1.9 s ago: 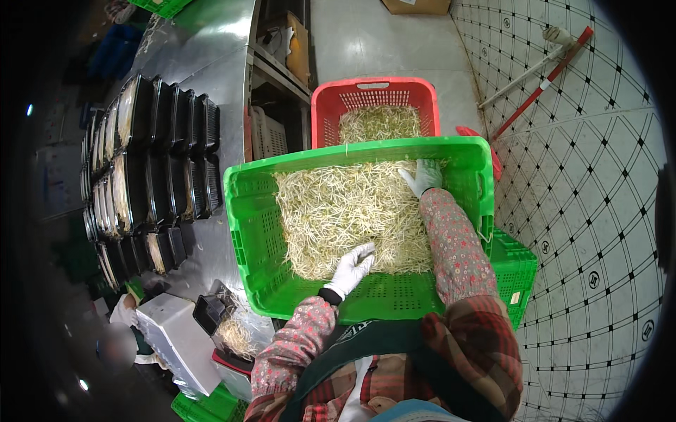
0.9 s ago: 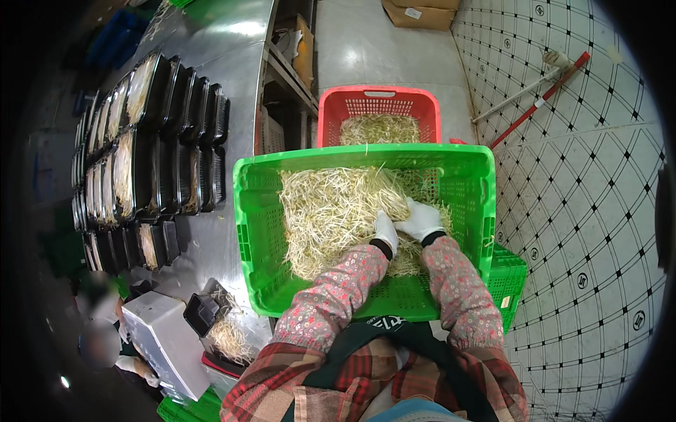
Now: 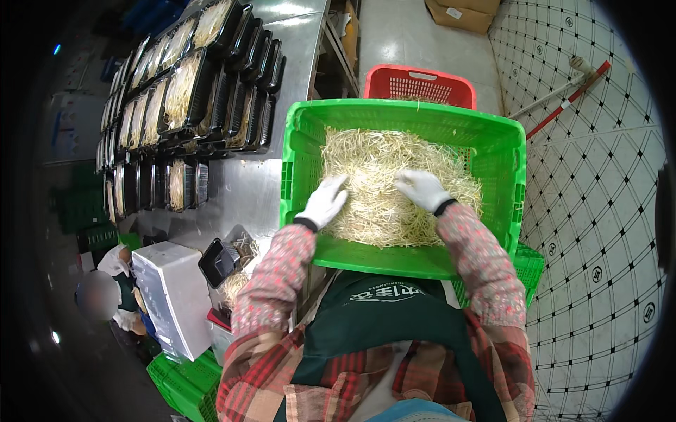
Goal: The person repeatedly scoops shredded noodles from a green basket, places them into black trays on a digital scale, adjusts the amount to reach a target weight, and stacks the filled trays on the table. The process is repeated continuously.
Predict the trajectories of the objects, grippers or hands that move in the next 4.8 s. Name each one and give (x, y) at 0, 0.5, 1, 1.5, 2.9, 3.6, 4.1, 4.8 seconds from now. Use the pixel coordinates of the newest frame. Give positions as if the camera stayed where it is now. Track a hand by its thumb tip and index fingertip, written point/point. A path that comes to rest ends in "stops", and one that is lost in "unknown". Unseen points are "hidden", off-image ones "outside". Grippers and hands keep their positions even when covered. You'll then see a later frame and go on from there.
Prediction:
black plastic tray: (219, 262) (219, 262) (219, 262) (219, 262) (219, 262) (219, 262) (219, 262) (232, 266)
bunch of pale shredded noodles: hidden hidden (378, 188) (376, 178) (372, 192) (368, 182) (372, 167) (373, 170)
left hand: (346, 193)/(344, 177) (362, 200)/(359, 189) (373, 203)/(360, 177) (366, 195)/(355, 160) (351, 198)/(359, 179) (355, 201)/(345, 195) (230, 254)/(219, 244) (224, 280)/(225, 281)
right hand: (398, 185)/(397, 178) (392, 194)/(392, 179) (387, 207)/(387, 171) (393, 194)/(392, 161) (427, 162)/(426, 155) (369, 204)/(378, 157) (381, 179)/(380, 142) (384, 188)/(385, 160)

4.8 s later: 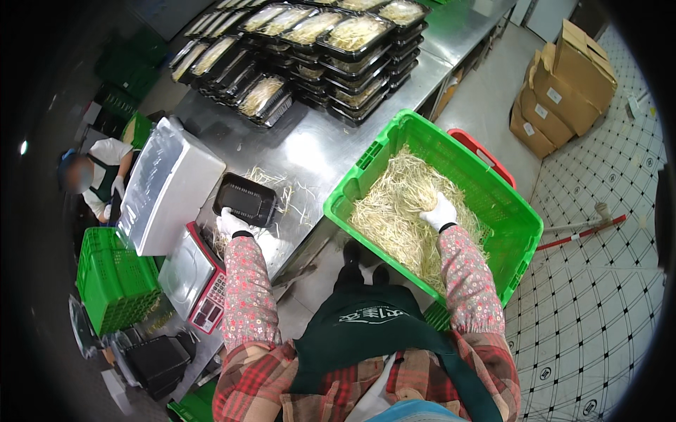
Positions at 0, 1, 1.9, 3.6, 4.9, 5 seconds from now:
black plastic tray: (245, 199) (185, 269) (185, 267) (165, 273) (153, 283) (153, 283)
clear plastic lid: hidden hidden hidden hidden (72, 254) (110, 287)
bunch of pale shredded noodles: (419, 197) (179, 271) (185, 267) (166, 273) (153, 283) (153, 283)
left hand: (227, 207)/(225, 208) (182, 274)/(181, 270) (153, 302)/(148, 300) (165, 277)/(157, 269) (119, 296)/(130, 273) (111, 295)/(125, 269)
right hand: (421, 215)/(432, 196) (188, 267)/(177, 259) (188, 220)/(177, 196) (191, 107)/(208, 96) (121, 185)/(114, 182) (128, 244)/(118, 244)

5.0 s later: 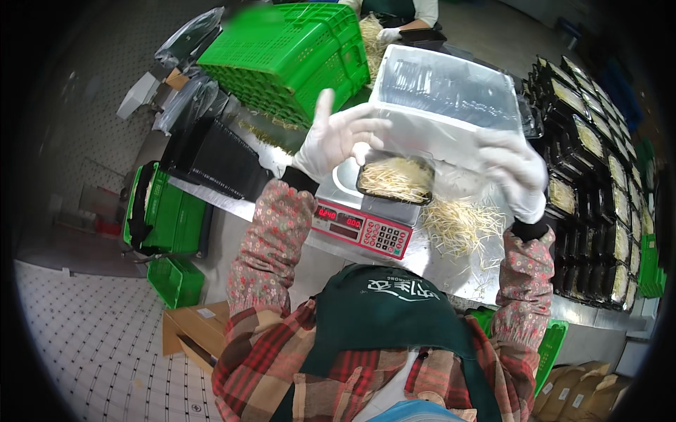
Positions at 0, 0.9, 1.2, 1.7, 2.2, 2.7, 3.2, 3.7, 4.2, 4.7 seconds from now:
black plastic tray: (395, 178) (402, 180) (399, 182) (403, 177) (494, 225) (573, 193) stops
black plastic tray: hidden hidden hidden hidden hidden hidden hidden (204, 98) (507, 224) (500, 223)
clear plastic lid: (428, 154) (402, 178) (399, 180) (405, 173) (502, 224) (575, 191) stops
bunch of pale shredded noodles: (395, 179) (401, 181) (399, 183) (403, 176) (495, 225) (574, 191) stops
left hand: (329, 96)/(376, 107) (376, 157)/(376, 150) (370, 160)/(374, 154) (366, 194)/(365, 192) (441, 205)/(443, 189) (372, 177)/(373, 166) (205, 163)/(182, 161) (217, 121)/(215, 131) (481, 225)/(488, 224) (491, 340)/(513, 341)
right hand: (490, 172)/(485, 151) (430, 164)/(429, 166) (426, 162)/(426, 167) (430, 207)/(440, 206) (504, 218)/(509, 215) (574, 203)/(571, 209) (526, 232)/(522, 231) (502, 229)/(497, 226) (447, 334)/(451, 328) (466, 411)/(477, 414)

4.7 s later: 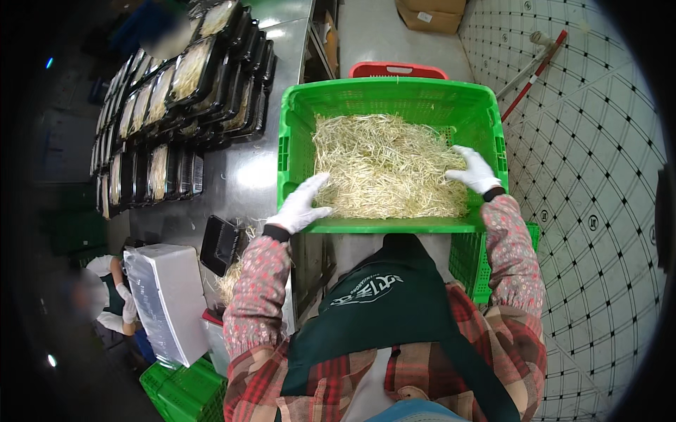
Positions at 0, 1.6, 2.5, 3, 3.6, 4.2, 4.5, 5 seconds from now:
bunch of pale shredded noodles: hidden hidden hidden (365, 168) (376, 158) (372, 155) (369, 160) (366, 148)
left hand: (326, 212)/(323, 175) (359, 191)/(348, 160) (333, 194)/(343, 174) (355, 187)/(355, 146) (364, 161)/(358, 153) (341, 180)/(354, 147) (347, 175)/(344, 182) (344, 181)/(343, 172)
right hand: (448, 175)/(455, 148) (382, 197)/(373, 159) (392, 146)/(387, 124) (382, 189)/(374, 145) (399, 158)/(389, 144) (389, 158)/(394, 133) (369, 134)/(386, 122) (370, 165)/(383, 134)

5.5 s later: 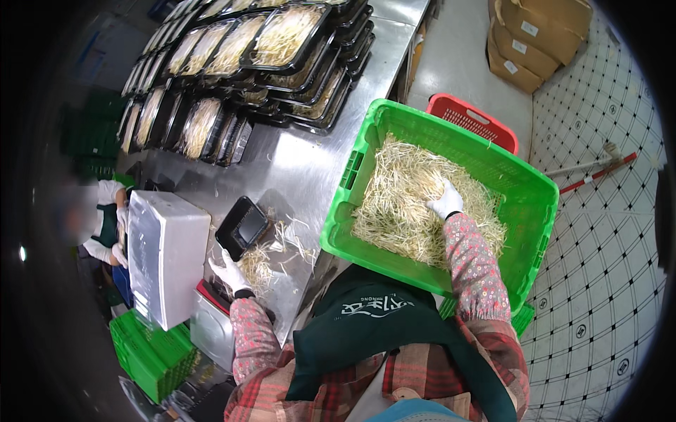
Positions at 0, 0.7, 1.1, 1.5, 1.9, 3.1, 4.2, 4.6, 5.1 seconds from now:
black plastic tray: (242, 227) (236, 239) (230, 287) (213, 321) (214, 321) (209, 327) (208, 333) (197, 344) (197, 351)
bunch of pale shredded noodles: (425, 190) (371, 201) (216, 312) (204, 339) (206, 332) (204, 330) (204, 336) (197, 346) (198, 351)
left hand: (223, 249)/(210, 255) (215, 263)/(197, 261) (228, 302)/(205, 293) (211, 333)/(193, 333) (214, 329)/(198, 322) (218, 328)/(200, 323) (216, 328)/(205, 322) (207, 347)/(190, 340) (199, 380)/(193, 376)
right hand: (428, 203)/(443, 180) (393, 210)/(388, 172) (230, 297)/(214, 290) (219, 329)/(201, 323) (221, 310)/(208, 299) (216, 302)/(204, 297) (217, 338)/(205, 315) (163, 287)/(158, 273) (135, 160)/(139, 156)

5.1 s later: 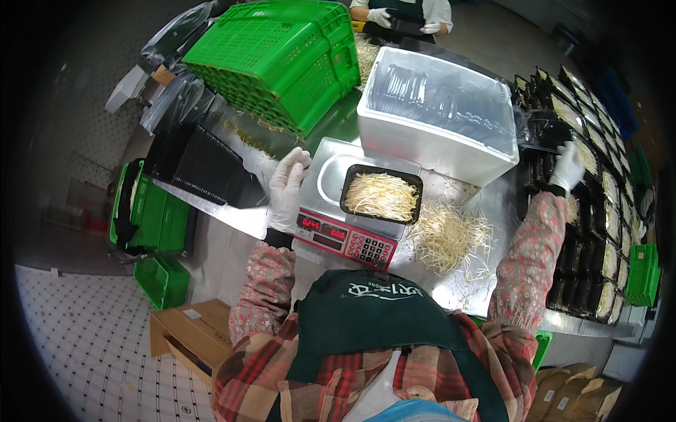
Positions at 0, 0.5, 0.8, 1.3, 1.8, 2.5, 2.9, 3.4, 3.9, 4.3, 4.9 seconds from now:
black plastic tray: (381, 194) (381, 194) (381, 194) (386, 194) (384, 193) (505, 224) (576, 205) stops
black plastic tray: hidden hidden hidden hidden hidden hidden hidden hidden (165, 139) (447, 156) (502, 262)
clear plastic lid: (544, 131) (393, 187) (384, 195) (386, 193) (385, 192) (510, 224) (578, 203) stops
bunch of pale shredded noodles: (381, 196) (381, 196) (381, 196) (386, 195) (384, 194) (505, 224) (578, 203) stops
left hand: (298, 165)/(300, 151) (349, 150)/(356, 123) (357, 210)/(358, 186) (360, 169)/(364, 165) (346, 206)/(347, 203) (435, 213)/(439, 186) (371, 179)/(373, 170) (198, 155)/(162, 157) (184, 150)/(176, 155) (417, 179)/(421, 169) (481, 305)/(502, 294)
right hand: (570, 141)/(567, 141) (466, 211)/(445, 167) (424, 212)/(426, 189) (417, 179)/(415, 181) (414, 217)/(420, 218) (514, 219)/(520, 215) (578, 214)/(575, 217) (530, 255)/(525, 252) (506, 246)/(502, 243) (466, 281)/(467, 277) outside

